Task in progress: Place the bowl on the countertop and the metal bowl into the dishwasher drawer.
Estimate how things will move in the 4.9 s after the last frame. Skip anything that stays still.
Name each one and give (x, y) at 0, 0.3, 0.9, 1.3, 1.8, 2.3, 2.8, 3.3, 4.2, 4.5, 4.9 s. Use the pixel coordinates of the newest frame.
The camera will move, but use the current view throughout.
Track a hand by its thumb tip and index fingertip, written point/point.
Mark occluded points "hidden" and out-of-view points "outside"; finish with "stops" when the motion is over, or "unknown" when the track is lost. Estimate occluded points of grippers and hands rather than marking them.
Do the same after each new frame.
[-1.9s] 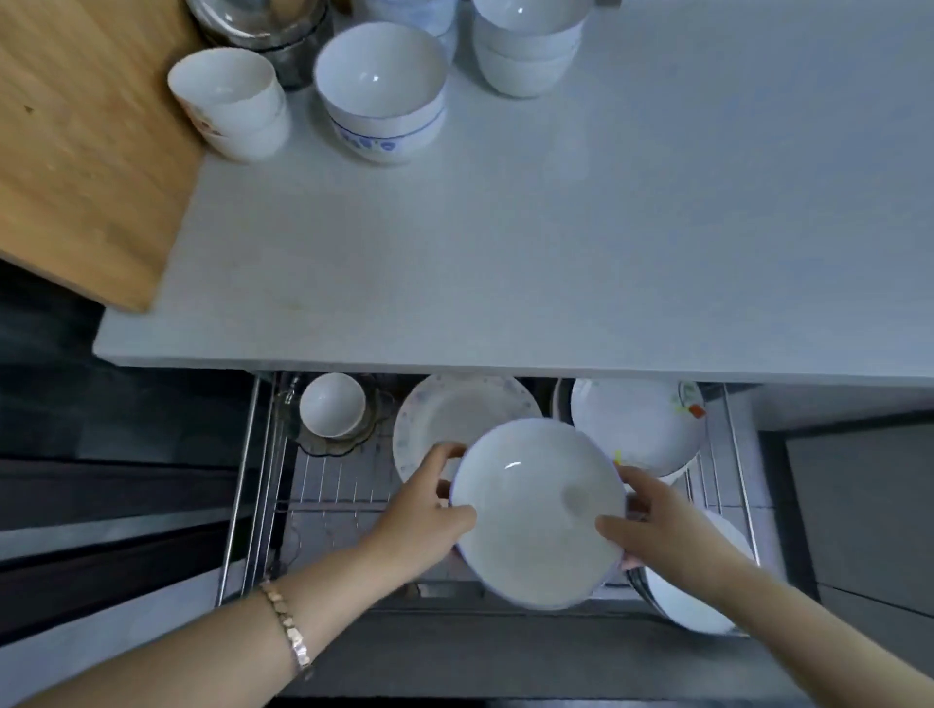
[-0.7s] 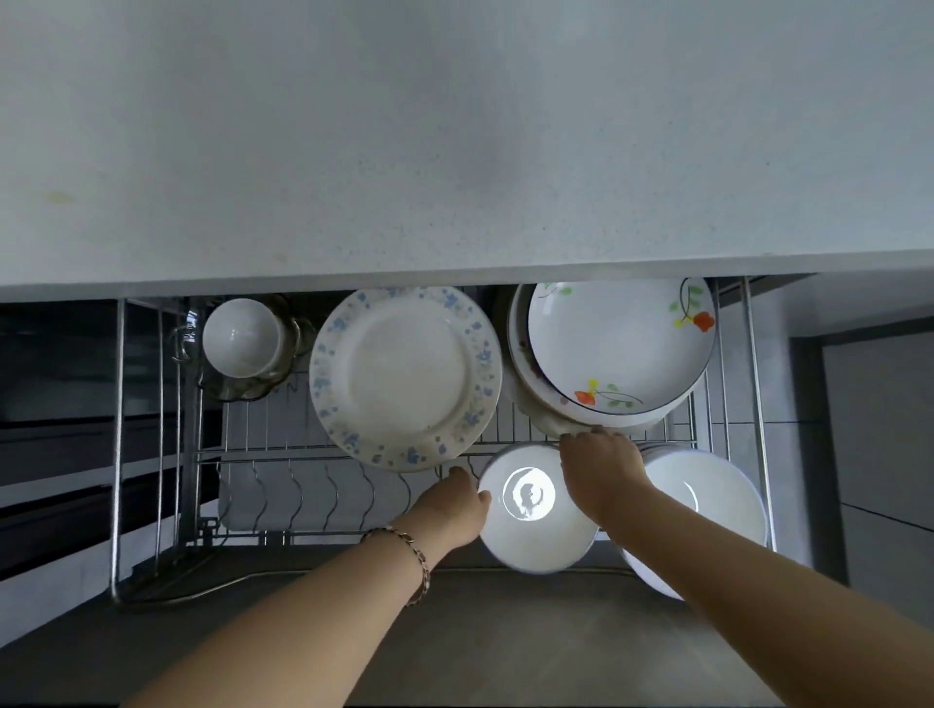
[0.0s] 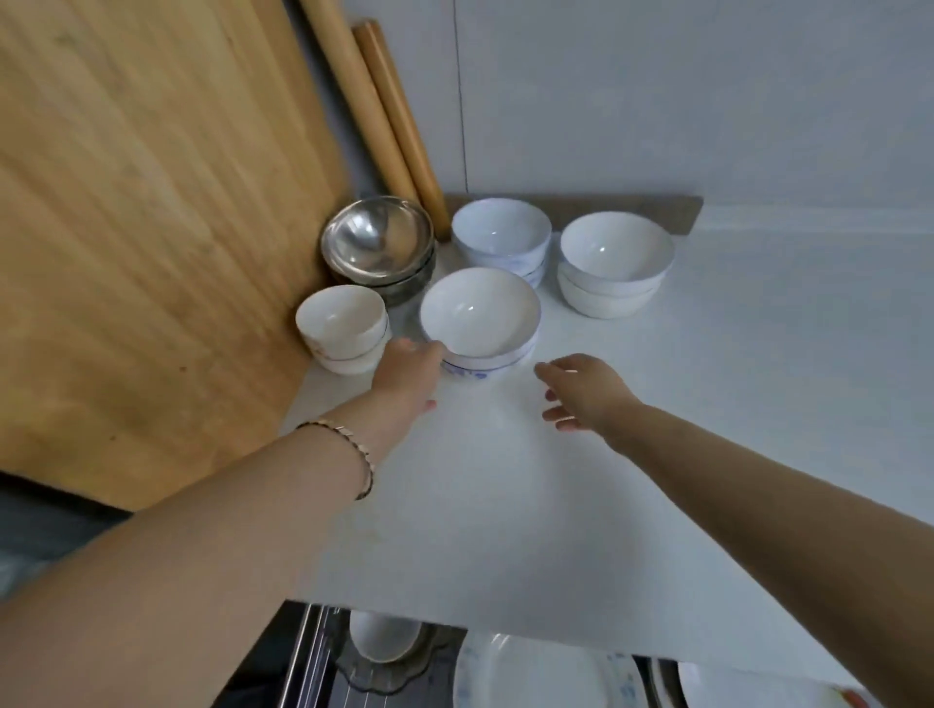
white bowl stack with blue pattern: (480, 320) (480, 322) (611, 552) outside outside outside outside hidden hidden hidden outside
white bowl with blue rim: (616, 253) (616, 253) (616, 253) (616, 253) (616, 253) (616, 253) (616, 253) (616, 253) (627, 288) (666, 426) outside
plain white bowl: (609, 298) (609, 298) (609, 298) (609, 298) (609, 298) (609, 298) (609, 298) (609, 298) (610, 344) hidden hidden
left hand: (442, 342)/(436, 343) (441, 334)/(440, 332) (542, 579)/(546, 529) outside outside outside outside (560, 427)/(576, 438) (586, 317)/(590, 309) (602, 465)/(607, 418) outside/(561, 699)
right hand: (534, 367)/(542, 370) (515, 342)/(518, 325) (686, 591)/(653, 522) outside outside outside outside (646, 474)/(635, 485) (650, 335)/(643, 318) (717, 487)/(701, 440) outside

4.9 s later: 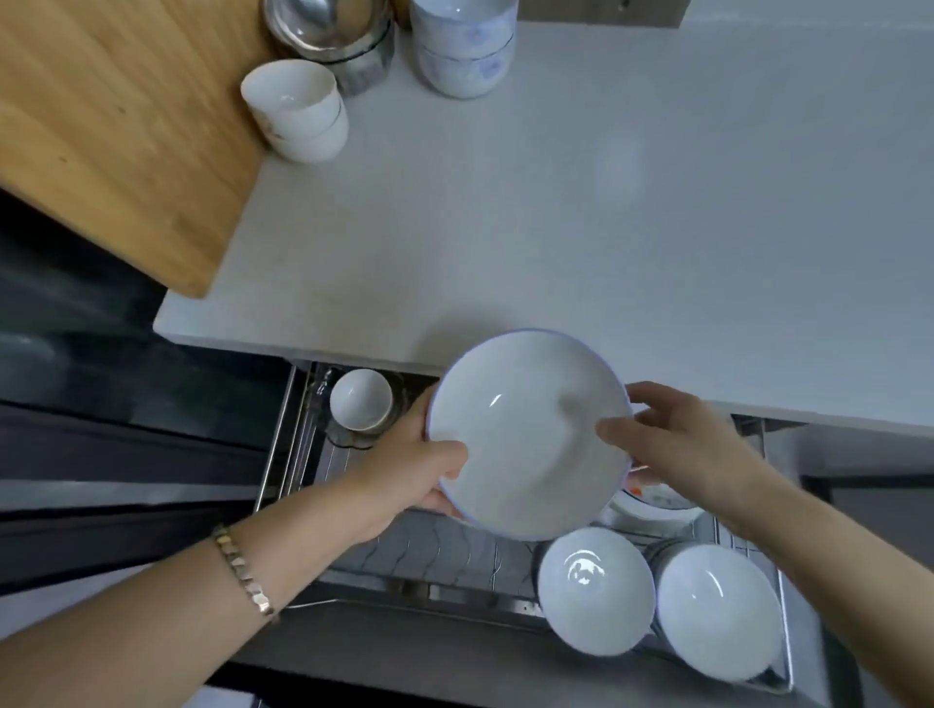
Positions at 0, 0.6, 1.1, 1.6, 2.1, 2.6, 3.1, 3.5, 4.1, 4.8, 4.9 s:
white bowl with blue rim: (530, 434) (382, 556) (458, 595) (605, 610) (620, 609) (756, 636) (737, 623) (704, 578) stops
plain white bowl: hidden hidden hidden hidden hidden (607, 595) (606, 595) (594, 567) stops
small white bowl stack: (295, 108) (295, 108) (295, 108) (295, 108) (295, 108) (295, 108) (295, 108) (295, 108) (310, 113) (469, 318) (507, 392)
left hand: (462, 458)/(478, 387) (334, 551)/(366, 502) (400, 589)/(419, 556) (541, 610)/(541, 562) (565, 540)/(587, 536) (555, 560)/(567, 517) (558, 551)/(567, 512) (442, 318)/(466, 308) (270, 97)/(278, 122) (421, 330)/(422, 277) (459, 403)/(467, 342)
right hand: (598, 432)/(584, 415) (428, 560)/(427, 528) (504, 586)/(490, 547) (655, 595)/(626, 553) (661, 572)/(648, 549) (770, 565)/(733, 544) (751, 568)/(727, 543) (541, 324)/(524, 326) (304, 100)/(329, 130) (496, 340)/(492, 314) (541, 404)/(535, 378)

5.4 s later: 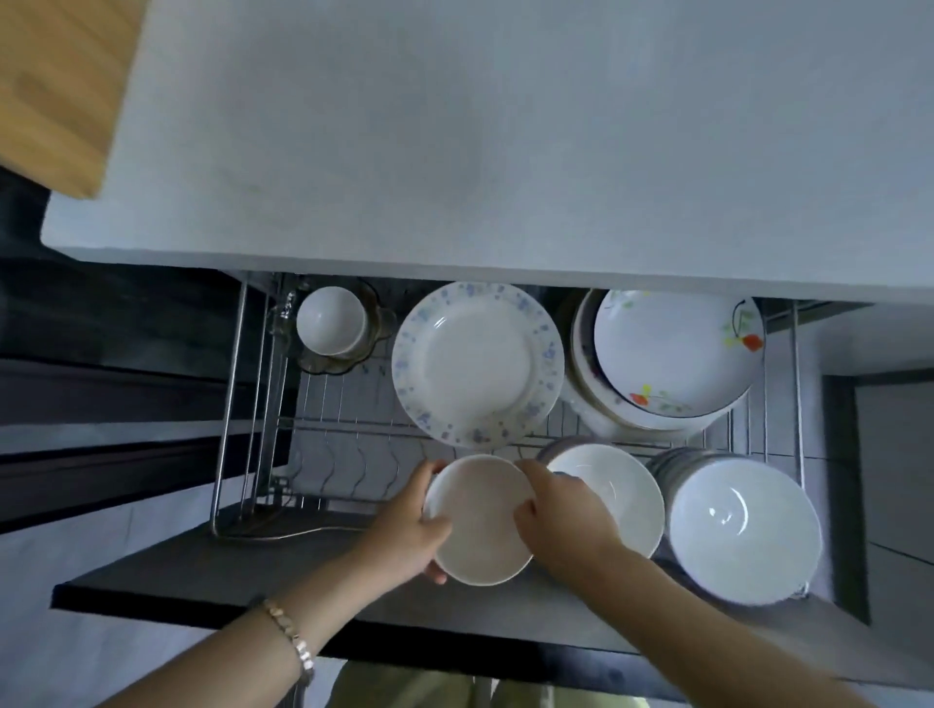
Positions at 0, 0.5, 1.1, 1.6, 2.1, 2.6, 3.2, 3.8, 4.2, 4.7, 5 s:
small white bowl stack: (480, 518) (485, 497) (484, 499) (471, 481) stops
pale blue floral bowl stack: outside outside outside outside outside outside (346, 30) (327, 462) (372, 468) (383, 479) (384, 477)
left hand: (447, 515)/(463, 471) (456, 490)/(465, 452) (453, 482)/(451, 450) (397, 338)/(415, 334) outside outside (268, 110)/(300, 53) (281, 482)/(300, 410) (335, 471)/(363, 422) (354, 479)/(376, 423) (365, 455)/(363, 438)
right hand: (530, 501)/(510, 470) (534, 461)/(524, 434) (546, 449)/(529, 428) (523, 359)/(504, 353) outside outside (431, 99)/(437, 37) (379, 487)/(380, 430) (418, 481)/(422, 460) (434, 451)/(442, 452) (433, 446)/(438, 451)

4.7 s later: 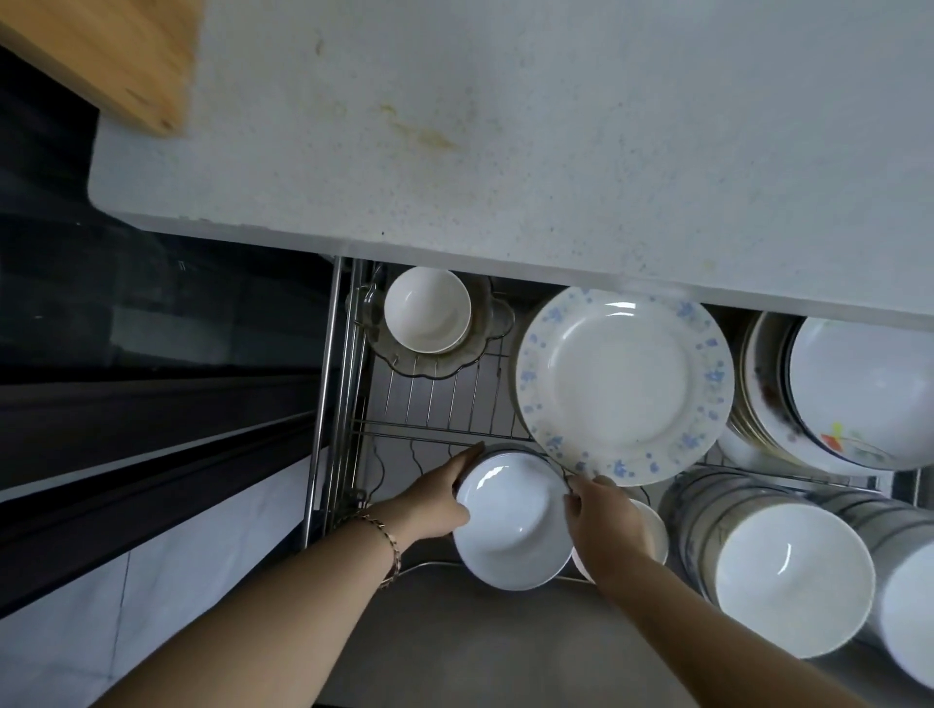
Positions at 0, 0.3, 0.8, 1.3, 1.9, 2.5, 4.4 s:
stainless steel bowl stack: outside outside outside outside outside outside (401, 448)
left hand: (465, 511)/(479, 438) (477, 482)/(467, 456) (478, 504)/(484, 441) (449, 234)/(488, 215) outside outside (370, 483)/(358, 474)
right hand: (570, 486)/(567, 481) (570, 480)/(566, 481) (569, 474)/(560, 463) (584, 283)/(548, 283) outside unknown

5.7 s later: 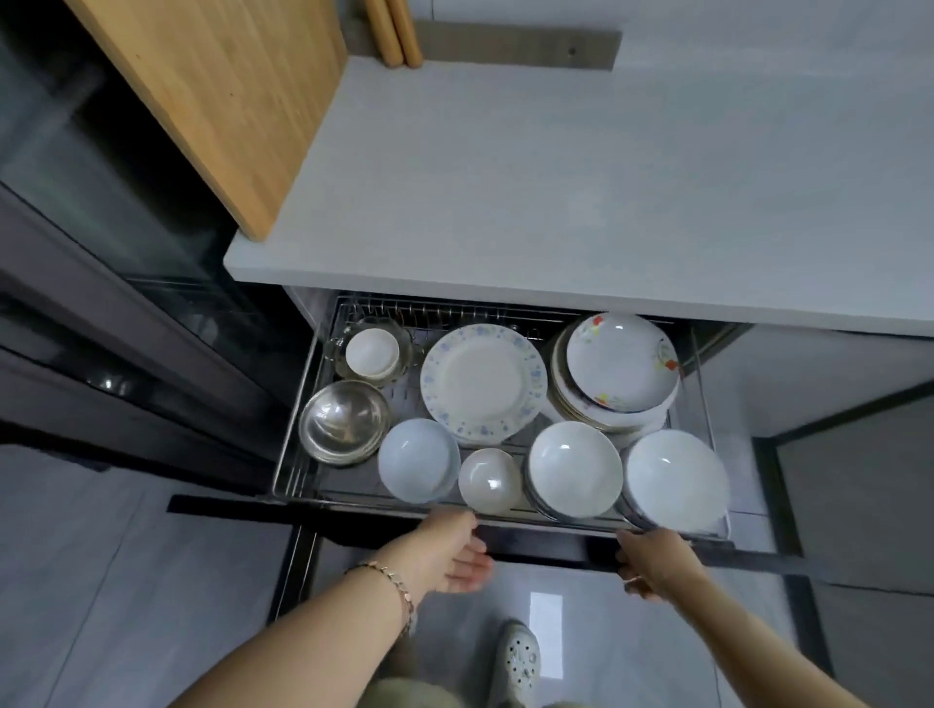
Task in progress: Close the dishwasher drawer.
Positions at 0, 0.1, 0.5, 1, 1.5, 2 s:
dishwasher drawer with wire rack: (496, 441) (495, 442) (490, 444) (494, 415) (495, 387) (508, 369)
left hand: (472, 525)/(488, 554) (478, 535)/(488, 568) (474, 551)/(480, 540) (478, 489)/(483, 481) (487, 351)/(489, 363) (503, 322)/(507, 294)
right hand: (622, 545)/(626, 570) (646, 559)/(652, 594) (644, 555)/(640, 569) (636, 493)/(639, 508) (636, 369)/(630, 380) (618, 333)/(612, 317)

